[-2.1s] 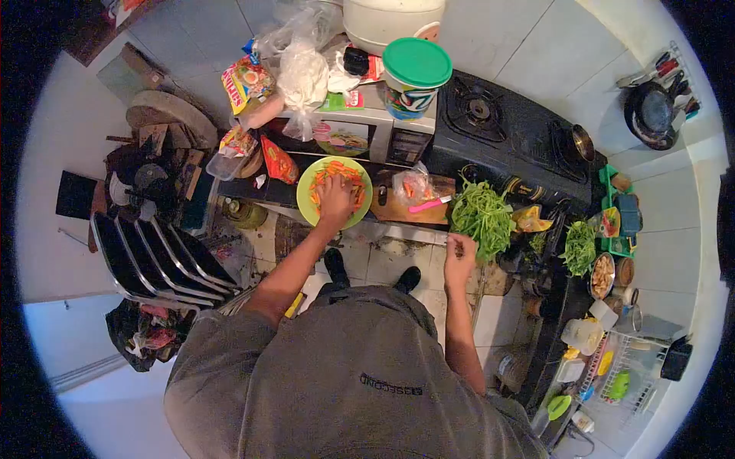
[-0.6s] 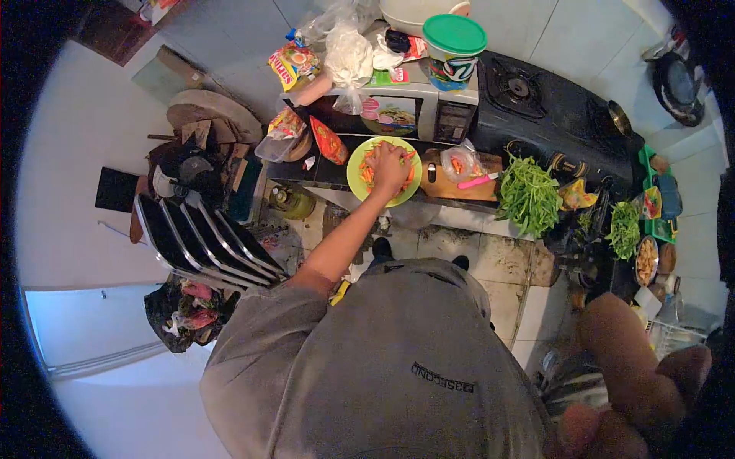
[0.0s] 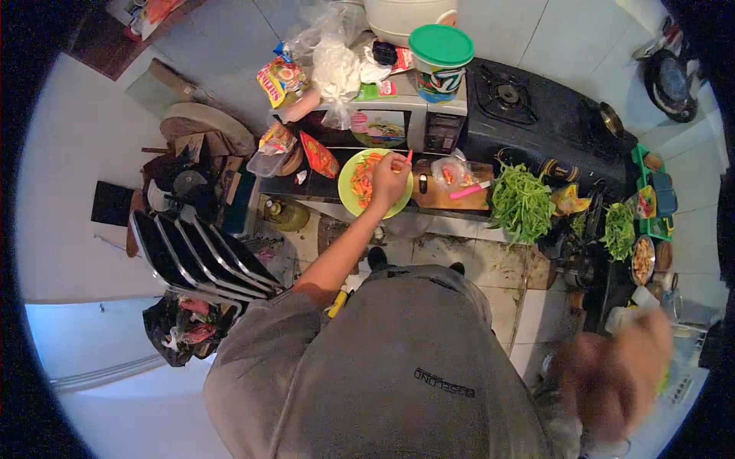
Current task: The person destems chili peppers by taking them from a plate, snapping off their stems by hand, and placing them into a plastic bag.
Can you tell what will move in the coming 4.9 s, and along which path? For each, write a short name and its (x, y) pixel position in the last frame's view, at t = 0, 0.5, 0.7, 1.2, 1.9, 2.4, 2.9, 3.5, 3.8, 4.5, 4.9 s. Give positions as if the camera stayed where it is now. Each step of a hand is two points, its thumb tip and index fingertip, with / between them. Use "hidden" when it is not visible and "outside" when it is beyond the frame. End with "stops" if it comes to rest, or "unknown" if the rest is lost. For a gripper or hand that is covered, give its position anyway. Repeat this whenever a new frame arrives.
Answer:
red chili pepper: (409, 157) (452, 172) (460, 178) (460, 190) (462, 203) (466, 205) (469, 209) (465, 202) (451, 189) (441, 182) (439, 195)
left hand: (409, 163)/(406, 163) (448, 176)/(452, 177) (457, 185)/(462, 180) (460, 195)/(462, 183) (457, 207)/(459, 197) (462, 209)/(464, 200) (465, 211)/(467, 198) (460, 207)/(466, 193) (446, 186)/(447, 185) (449, 182)/(449, 175) (442, 197)/(439, 193)
right hand: (584, 340)/(604, 360) (465, 195)/(473, 189) (473, 198)/(479, 190) (476, 199)/(480, 196) (474, 209)/(476, 200) (480, 213)/(481, 209) (485, 212)/(485, 212) (493, 213)/(484, 217) (491, 215)/(485, 216) (546, 256)/(543, 256) (594, 236)/(596, 232)

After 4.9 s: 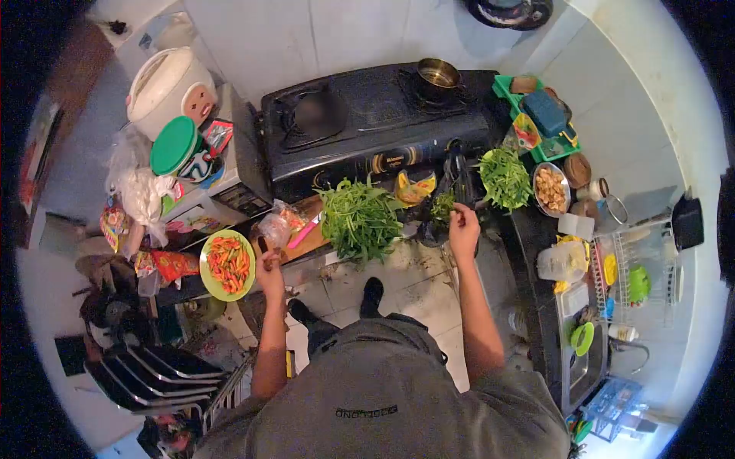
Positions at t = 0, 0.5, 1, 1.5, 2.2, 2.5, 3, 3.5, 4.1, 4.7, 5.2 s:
yellow-orange chili pepper: hidden hidden hidden hidden (198, 311) (197, 313) (207, 314) (196, 311) (195, 313) (188, 323) (212, 310)
left hand: (277, 255)/(274, 252) (240, 276)/(233, 272) (236, 254)/(229, 249) (229, 253)/(227, 250) (202, 317)/(198, 306) (201, 319)/(200, 310) (202, 322)/(204, 313) (199, 321)/(200, 310) (195, 320)/(194, 310) (192, 330)/(189, 319) (217, 316)/(210, 307)
right hand: (454, 213)/(456, 207) (424, 237)/(425, 232) (333, 287)/(335, 285) (289, 302)/(292, 299) (204, 312)/(207, 310) (200, 317)/(203, 316) (216, 313)/(221, 314) (197, 316)/(211, 318) (196, 313)/(207, 321) (195, 330)/(193, 324) (239, 308)/(240, 304)

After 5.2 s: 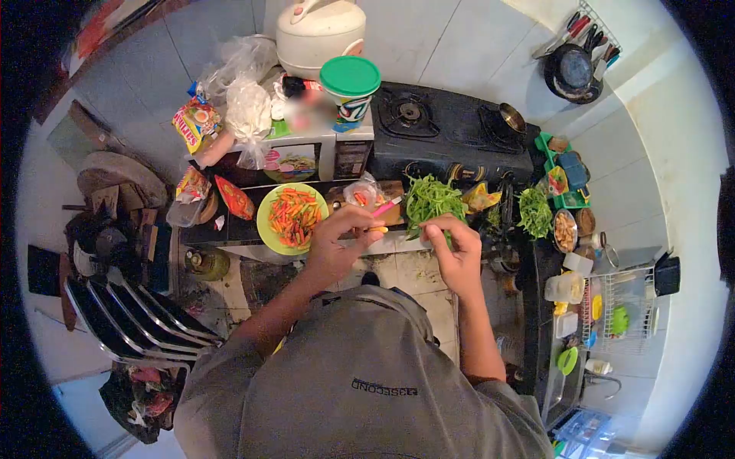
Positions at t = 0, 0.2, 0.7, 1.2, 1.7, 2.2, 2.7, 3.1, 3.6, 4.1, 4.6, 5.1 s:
yellow-orange chili pepper: (379, 229) (401, 224) (421, 225) (444, 208) (409, 208) (348, 224) hidden hidden hidden hidden hidden hidden
orange chili pepper: hidden hidden hidden hidden hidden hidden hidden hidden hidden (303, 194) (316, 185) (346, 192)
left hand: (380, 238)/(381, 225) (399, 230)/(401, 218) (422, 228)/(421, 223) (445, 215)/(442, 204) (413, 212)/(410, 204) (337, 232)/(332, 219) (295, 249)/(292, 245) (294, 241)/(290, 237) (297, 240)/(293, 237) (290, 221)/(287, 217) (318, 193)/(318, 178) (345, 198)/(339, 182)
right hand: (431, 227)/(428, 226) (452, 224)/(448, 224) (513, 213)/(514, 208) (484, 203)/(486, 201) (417, 217)/(419, 203) (342, 231)/(343, 225) (350, 203)/(351, 199) (312, 224)/(315, 219) (306, 216)/(308, 217) (310, 192)/(308, 191) (321, 184)/(320, 183) (360, 198)/(362, 194)

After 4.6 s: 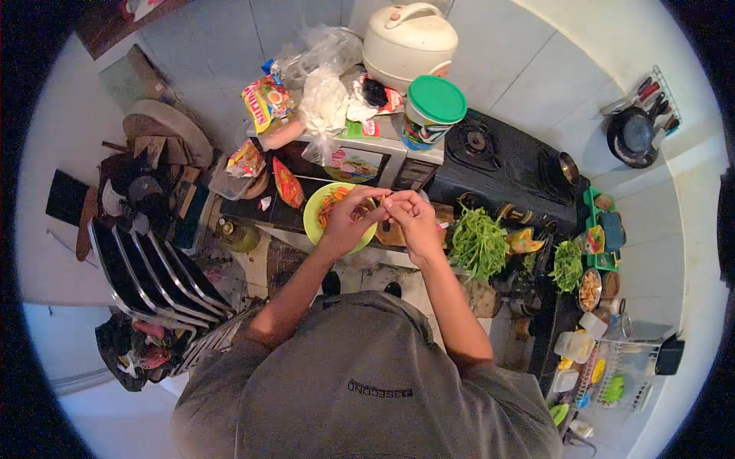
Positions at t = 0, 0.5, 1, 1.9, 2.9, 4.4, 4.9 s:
orange chili pepper: (384, 201) (418, 219) (469, 246) (526, 249) (537, 251) (520, 244) (530, 251)
left hand: (385, 209)/(387, 194) (415, 225)/(412, 208) (463, 254)/(469, 239) (517, 257)/(520, 245) (533, 257)/(537, 246) (516, 249)/(519, 241) (522, 254)/(526, 251)
right hand: (388, 201)/(388, 199) (430, 230)/(433, 226) (477, 249)/(477, 247) (536, 256)/(543, 251) (563, 274)/(573, 273) (534, 245)/(526, 247) (538, 254)/(529, 260)

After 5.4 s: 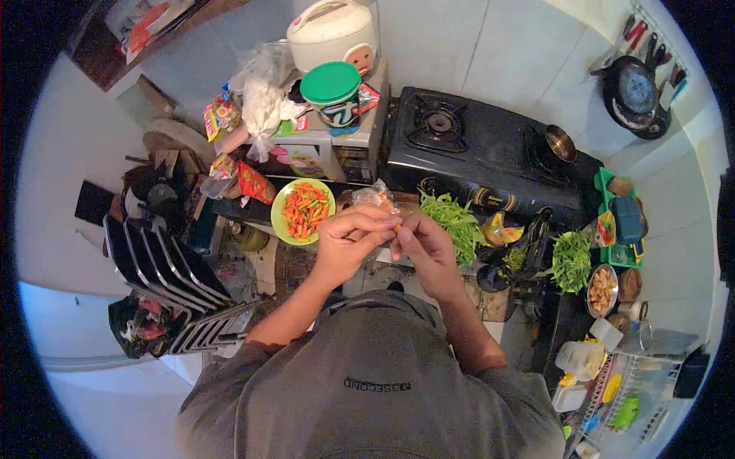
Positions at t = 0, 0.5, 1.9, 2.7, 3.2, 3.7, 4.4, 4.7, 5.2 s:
orange chili pepper: (396, 228) (379, 233) hidden hidden hidden hidden hidden hidden hidden
yellow-green chili pepper: hidden hidden hidden (283, 208) (254, 203) (247, 208) (238, 210) (234, 209) (240, 216)
left hand: (388, 234)/(390, 229) (367, 236)/(369, 233) (309, 213)/(308, 201) (278, 211)/(275, 207) (249, 207)/(252, 196) (250, 215)/(251, 203) (238, 218)/(242, 205) (236, 217)/(239, 206) (240, 223)/(241, 210)
right hand: (401, 234)/(398, 240) (378, 242)/(380, 248) (332, 236)/(335, 230) (283, 210)/(286, 200) (258, 209)/(259, 206) (249, 209)/(256, 211) (245, 209)/(247, 219) (237, 209)/(245, 216) (245, 216)/(248, 227)

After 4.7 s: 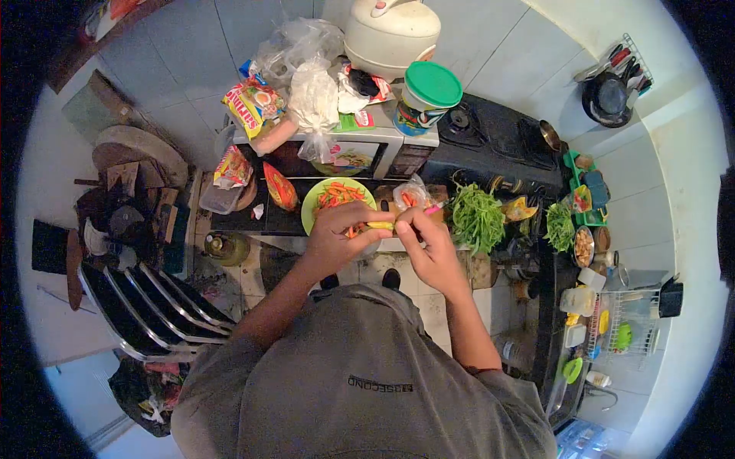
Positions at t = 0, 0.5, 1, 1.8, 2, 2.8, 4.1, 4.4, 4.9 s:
yellow-green chili pepper: (381, 225) (383, 232) (388, 237) (400, 243) (402, 244) (463, 219) (500, 208) (474, 215) (450, 227)
left hand: (385, 234)/(389, 220) (385, 241)/(389, 225) (383, 244)/(389, 227) (393, 251)/(399, 235) (396, 253)/(402, 236) (456, 221)/(460, 216) (499, 217)/(498, 204) (473, 225)/(474, 210) (446, 236)/(453, 217)
right hand: (400, 224)/(401, 231) (400, 230)/(394, 242) (402, 236)/(397, 243) (411, 252)/(417, 246) (414, 251)/(420, 248) (484, 233)/(492, 231) (503, 214)/(501, 210) (482, 217)/(479, 218) (457, 239)/(452, 227)

